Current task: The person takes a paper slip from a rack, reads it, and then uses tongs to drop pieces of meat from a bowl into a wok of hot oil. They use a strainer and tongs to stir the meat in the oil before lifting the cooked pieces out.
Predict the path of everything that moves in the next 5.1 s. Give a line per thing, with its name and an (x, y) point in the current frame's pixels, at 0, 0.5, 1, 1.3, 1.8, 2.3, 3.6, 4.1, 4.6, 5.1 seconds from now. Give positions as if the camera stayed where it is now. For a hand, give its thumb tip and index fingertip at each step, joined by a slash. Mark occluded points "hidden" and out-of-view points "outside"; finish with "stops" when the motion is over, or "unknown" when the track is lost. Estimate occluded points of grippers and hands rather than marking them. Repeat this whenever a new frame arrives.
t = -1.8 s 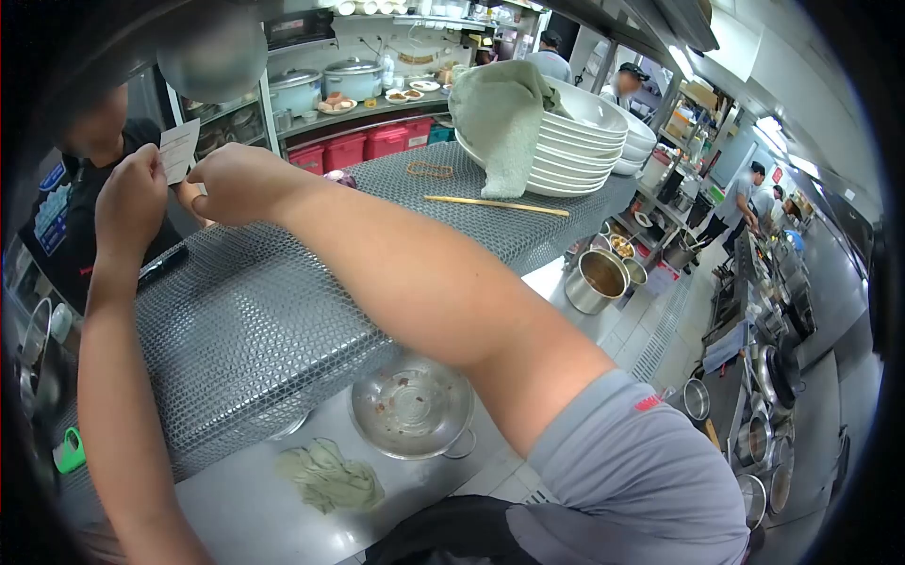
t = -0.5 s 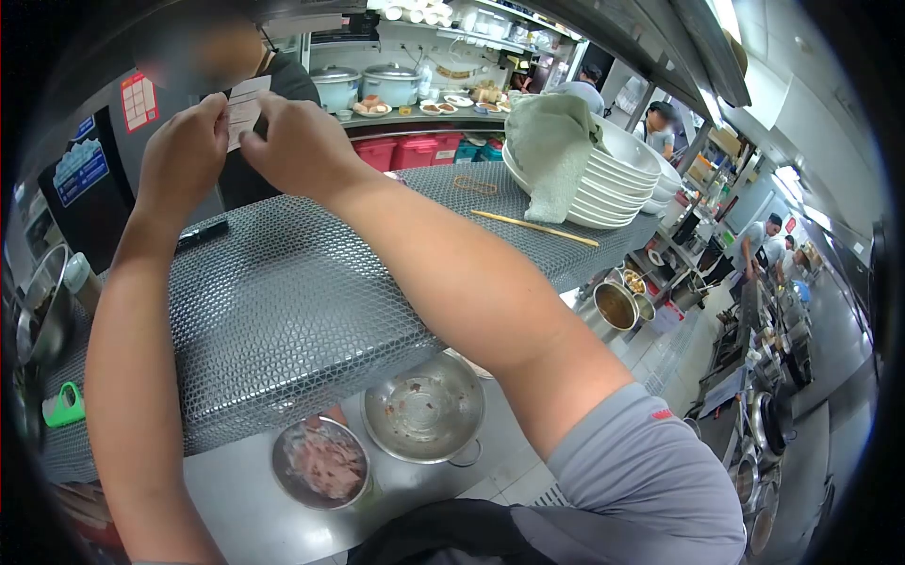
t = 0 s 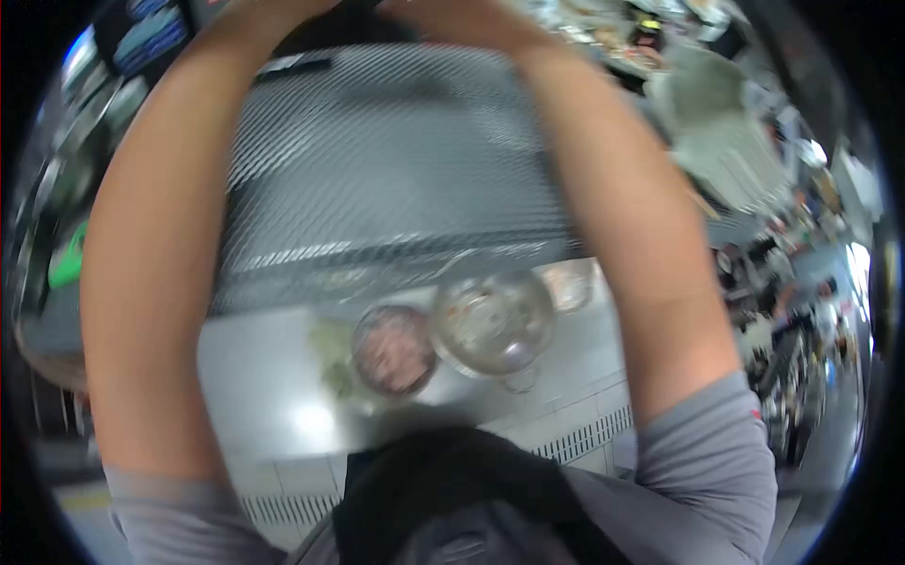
white paper slip: outside outside outside outside outside outside outside (378, 3) outside outside
right hand: (398, 29)/(390, 4) outside outside outside outside outside (388, 40)/(395, 17) (380, 29)/(381, 5) (383, 16)/outside outside

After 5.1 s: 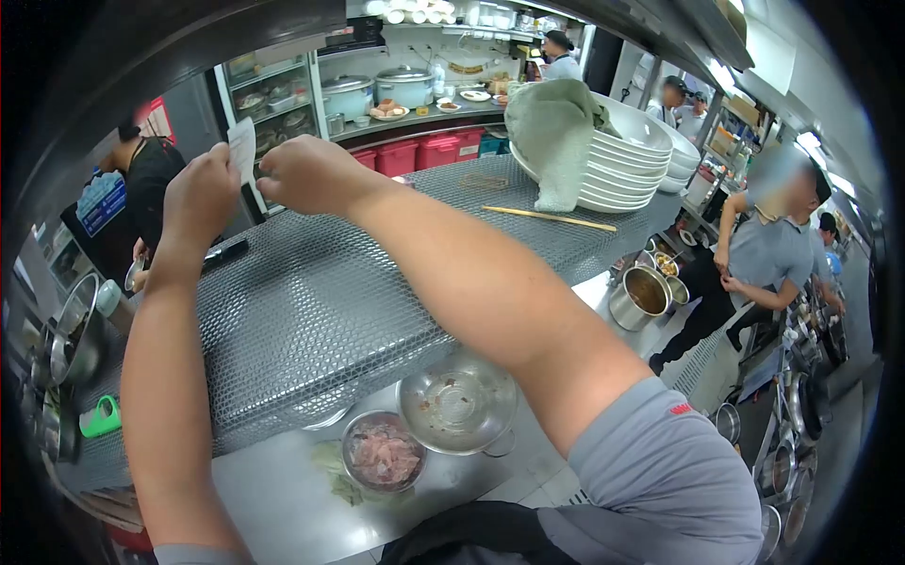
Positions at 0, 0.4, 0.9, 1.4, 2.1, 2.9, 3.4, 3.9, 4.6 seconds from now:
white paper slip: (242, 147) (230, 125) (250, 126) (247, 149) (239, 118) (188, 135) hidden hidden hidden
left hand: (226, 159)/(219, 165) (219, 131)/(220, 146) (239, 150)/(231, 158) (247, 139)/(234, 154) (243, 131)/(250, 139) (211, 111)/(215, 118) (271, 70)/(265, 67) (264, 66)/(260, 65) (257, 70)/(251, 67)
right hand: (265, 182)/(275, 170) (258, 169)/(258, 153) (258, 186)/(273, 179) (250, 180)/(252, 148) (263, 139)/(265, 141) (275, 168)/(282, 160) (277, 171)/(286, 170) stops

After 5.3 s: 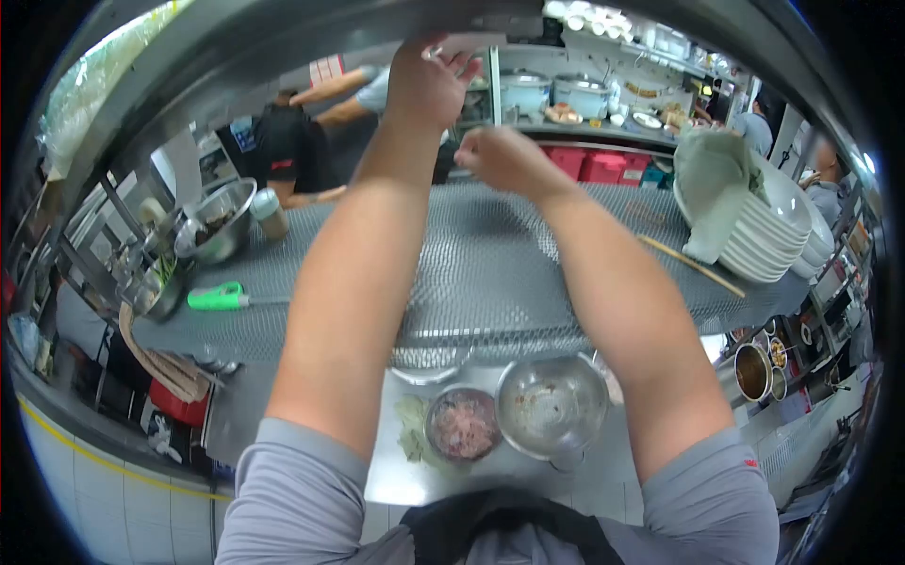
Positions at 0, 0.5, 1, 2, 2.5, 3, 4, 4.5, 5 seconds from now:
small steel bowl of raw meat: (462, 422) (462, 422) (461, 422) (533, 541) (644, 541) (717, 525) (753, 559) outside outside
left hand: (433, 37)/(447, 28) (372, 450)/(398, 417) (425, 413)/(417, 414) (500, 528)/(512, 526) (627, 536)/(631, 531) (714, 519)/(715, 516) (765, 545)/(763, 548) outside (763, 564)/(764, 564)
right hand: (458, 157)/(468, 155) (462, 159)/(468, 162) (445, 161)/(446, 152) outside outside unknown

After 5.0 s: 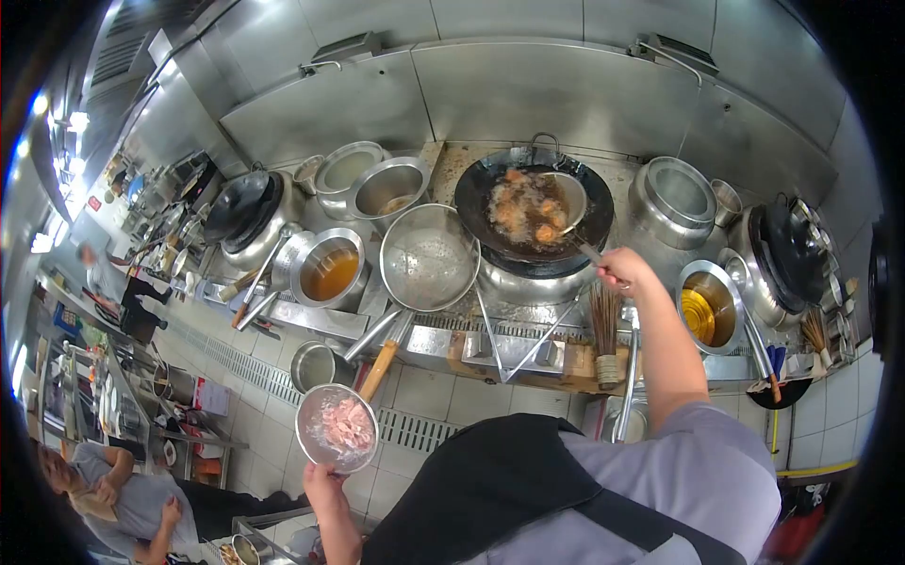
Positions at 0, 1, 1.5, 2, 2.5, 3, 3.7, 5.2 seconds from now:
small steel bowl of raw meat: (337, 429) (341, 426) (340, 433) (354, 423) (359, 441) (355, 429) stops
fine mesh strainer with metal handle: (554, 202) (517, 194) (528, 187) (513, 183) (528, 162) (512, 173) (555, 202) (529, 206)
batch of golden fried meat pieces: (527, 210) (506, 223) (514, 235) (507, 228) (500, 215) (512, 205) (531, 201) (522, 205)
left hand: (327, 463)/(323, 449) (328, 459)/(325, 447) (329, 466)/(327, 453) (339, 453)/(337, 441) (345, 472)/(344, 460) (339, 462)/(337, 449) stops
right hand: (596, 263)/(600, 269) (609, 278)/(609, 288) (659, 239)/(652, 233) (600, 231)/(599, 235) (630, 211)/(624, 209) (604, 212)/(599, 208) (604, 258)/(607, 257) (582, 258)/(591, 259)

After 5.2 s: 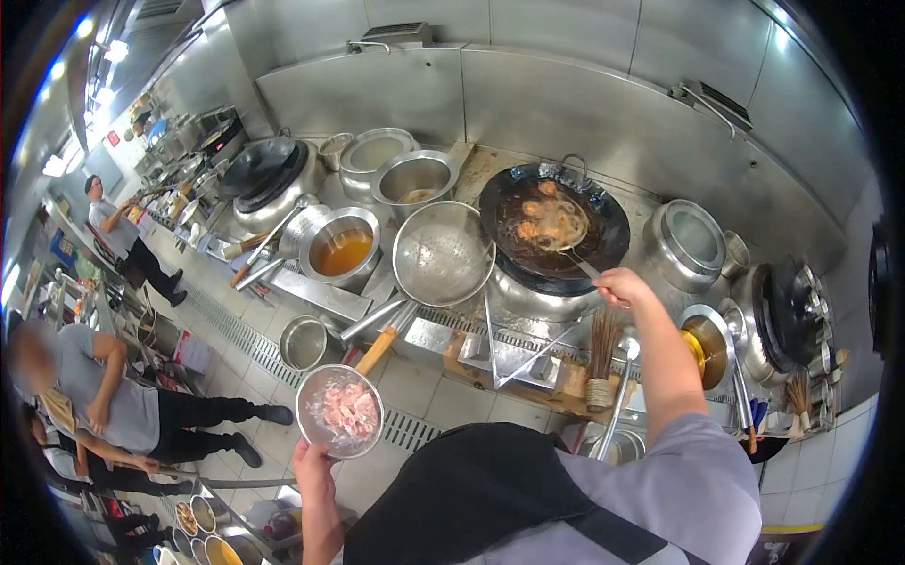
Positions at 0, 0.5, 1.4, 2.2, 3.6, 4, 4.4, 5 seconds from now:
small steel bowl of raw meat: (339, 411) (345, 415) (362, 408) (354, 419) (327, 406) (343, 413) (356, 379) (437, 279)
fine mesh strainer with metal handle: (553, 222) (565, 213) hidden (491, 171) (413, 171) stops
long steel tongs: (512, 346) (512, 346) (512, 346) (512, 346) (507, 344) (498, 397) (552, 410) (562, 279)
batch of golden fried meat pieces: (547, 219) (561, 216) hidden (483, 172) (407, 173) stops
left hand: (321, 446)/(322, 431) (325, 447)/(323, 434) (337, 438)/(338, 426) (333, 451)/(333, 439) (299, 431)/(304, 420) (317, 437)/(321, 427) (325, 399)/(331, 389) (407, 290)/(406, 296)
right hand: (593, 282)/(602, 284) (601, 303)/(604, 308) unknown

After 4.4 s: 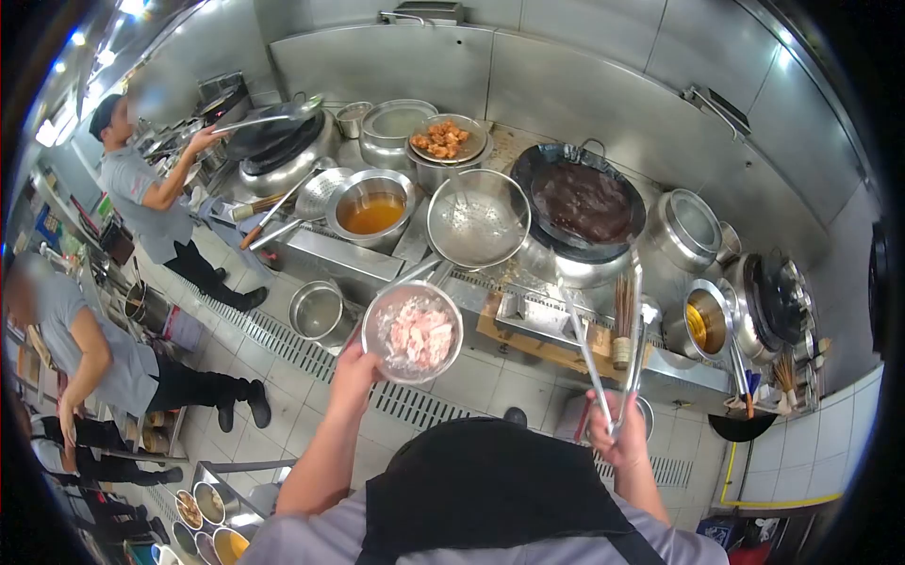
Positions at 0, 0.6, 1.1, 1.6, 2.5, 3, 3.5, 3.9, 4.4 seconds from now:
small steel bowl of raw meat: (412, 332) (503, 230) (496, 234) (497, 248) (490, 234) (500, 242) (516, 224) (507, 226) (513, 231)
long steel tongs: (608, 353) (624, 232) (617, 193) (598, 197) (585, 204) (593, 194) (587, 203) (617, 189) (613, 185)
raw pink meat piece: hidden hidden hidden hidden (511, 203) (556, 198) hidden hidden hidden
left hand: (378, 355)/(382, 344) (474, 239)/(471, 245) (468, 238)/(464, 241) (472, 259)/(469, 267) (455, 243)/(453, 245) (482, 249)/(472, 253) (485, 237)/(478, 240) (477, 235)/(472, 241) (486, 239)/(484, 242)
right hand: (638, 387)/(591, 396) (675, 291)/(686, 285) (673, 219)/(682, 208) (626, 212)/(635, 214) (638, 219)/(646, 210) (624, 211)/(630, 204) (636, 216)/(643, 202) (670, 211)/(677, 198) (666, 207)/(672, 196)

